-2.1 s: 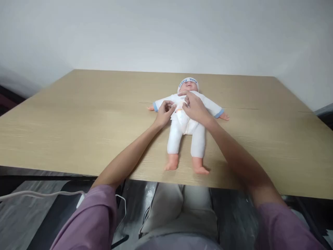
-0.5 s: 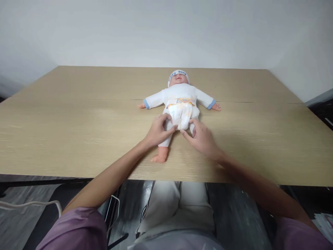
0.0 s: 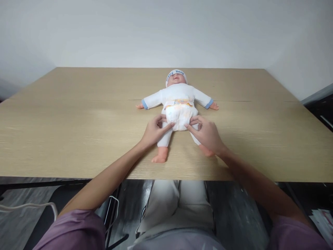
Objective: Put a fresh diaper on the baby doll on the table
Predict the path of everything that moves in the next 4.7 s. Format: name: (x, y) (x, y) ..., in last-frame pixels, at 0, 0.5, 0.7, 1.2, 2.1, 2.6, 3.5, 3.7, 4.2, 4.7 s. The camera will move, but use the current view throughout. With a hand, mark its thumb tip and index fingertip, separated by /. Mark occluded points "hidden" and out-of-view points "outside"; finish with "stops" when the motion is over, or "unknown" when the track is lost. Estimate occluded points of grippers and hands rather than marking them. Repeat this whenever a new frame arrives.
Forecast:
baby doll in white outfit: (178, 103) (178, 103) (178, 103) (178, 103) (191, 116) outside outside stops
white diaper with orange print: (180, 115) (179, 115) (179, 115) (179, 114) (198, 131) outside outside outside outside outside
left hand: (175, 123)/(170, 121) (174, 119)/(170, 123) (173, 122)/(168, 120) (161, 109)/(158, 97) (163, 117)/(152, 112) outside outside outside outside outside
right hand: (186, 124)/(190, 125) (188, 122)/(189, 124) (189, 126)/(189, 123) (198, 108)/(200, 99) (205, 102)/(206, 100) (217, 215)/(207, 195) (208, 234)/(202, 229) (210, 236)/(204, 233) (211, 209)/(205, 204) outside

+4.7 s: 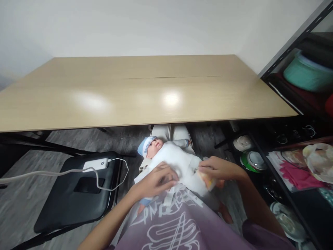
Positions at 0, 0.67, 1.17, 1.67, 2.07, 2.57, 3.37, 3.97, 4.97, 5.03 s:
baby doll in white outfit: (182, 167) (172, 163) (167, 168) (168, 166) (168, 167) (168, 177) (178, 117) (172, 105) (170, 77) (170, 78)
white diaper with orange print: (206, 178) (209, 182) (198, 165) (189, 150) (183, 139) (179, 129) hidden hidden hidden hidden
left hand: (178, 181)/(178, 180) (202, 166)/(199, 156) (197, 173)/(198, 162) (198, 181)/(197, 170) (199, 184)/(200, 171) (145, 188)/(133, 180) (158, 109)/(154, 101) (148, 100)/(144, 97) (147, 77)/(144, 70) (147, 77)/(145, 70)
right hand: (197, 170)/(204, 178) (201, 179)/(201, 179) unknown

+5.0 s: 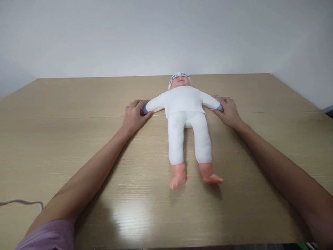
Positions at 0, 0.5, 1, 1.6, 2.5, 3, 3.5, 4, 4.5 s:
white diaper with orange print: hidden hidden (203, 249) (199, 236) (200, 226) (203, 234) outside outside outside
left hand: (152, 112)/(149, 102) (155, 128)/(151, 110) outside outside outside (195, 239)/(194, 236) outside outside outside
right hand: (211, 108)/(212, 97) (220, 117)/(226, 103) outside outside (204, 223)/(212, 210) (209, 233)/(209, 214) outside outside outside

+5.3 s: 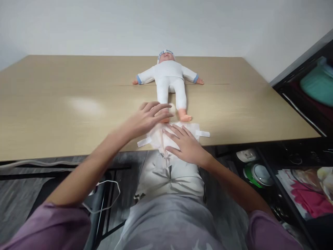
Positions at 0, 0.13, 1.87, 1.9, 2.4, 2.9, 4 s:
baby doll in white outfit: (169, 77) (169, 77) (167, 59) (167, 59) (163, 62) (163, 69) (163, 63)
white diaper with orange print: (172, 142) (171, 141) (169, 110) (169, 110) (170, 107) (168, 103) (167, 104)
left hand: (158, 122)/(172, 116) (160, 117)/(178, 107) (176, 65)/(178, 55) (176, 64)/(178, 54) (175, 74)/(176, 64) (158, 104)/(162, 90) (160, 118)/(159, 106)
right hand: (165, 149)/(162, 132) (165, 149)/(160, 131) (160, 92)/(163, 88) (161, 92)/(163, 89) (179, 93)/(177, 85) (180, 97)/(174, 95) (187, 101)/(178, 104)

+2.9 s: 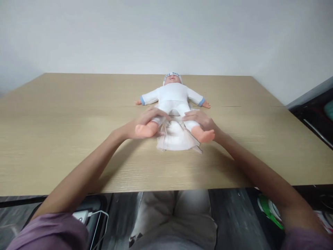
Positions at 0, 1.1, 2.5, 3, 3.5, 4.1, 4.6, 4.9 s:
baby doll in white outfit: (173, 101) (172, 109) stops
white diaper with orange print: (176, 132) (175, 132) (171, 117) (172, 120) (174, 124) (172, 124) (172, 121) (171, 120)
left hand: (165, 136)/(170, 120) (166, 149)/(166, 133) (163, 100)/(160, 110) (159, 95)/(161, 96) (189, 115)/(186, 108) (186, 117)/(185, 104) (177, 105)/(180, 96) (158, 112)/(157, 107)
right hand: (189, 125)/(182, 122) (196, 129)/(186, 131) (183, 106)/(179, 107) (196, 118)/(200, 118) (194, 123)/(202, 125) (180, 103)/(184, 111) (184, 121)/(180, 109) (185, 121)/(180, 109)

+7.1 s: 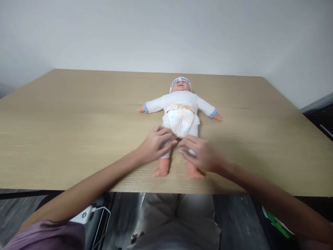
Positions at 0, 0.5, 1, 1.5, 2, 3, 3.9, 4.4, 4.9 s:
baby doll in white outfit: (181, 110) (181, 110) (181, 110) (181, 110) (181, 110) (181, 110) (178, 111) (215, 245) outside
white diaper with orange print: (181, 122) (180, 121) (180, 121) (181, 122) (181, 124) (181, 123) (178, 124) outside outside
left hand: (175, 142)/(175, 144) (179, 137)/(169, 138) (176, 135)/(172, 135) (177, 134)/(167, 128) (177, 132)/(171, 133) (174, 128)/(170, 130) (162, 107)/(155, 106) outside/(152, 241) outside
right hand: (182, 150)/(180, 151) (183, 139)/(187, 140) (183, 143)/(185, 138) (186, 136)/(193, 130) (188, 133)/(191, 133) (190, 132)/(191, 134) (197, 106)/(199, 102) (229, 190)/(223, 172) (205, 235)/(196, 221)

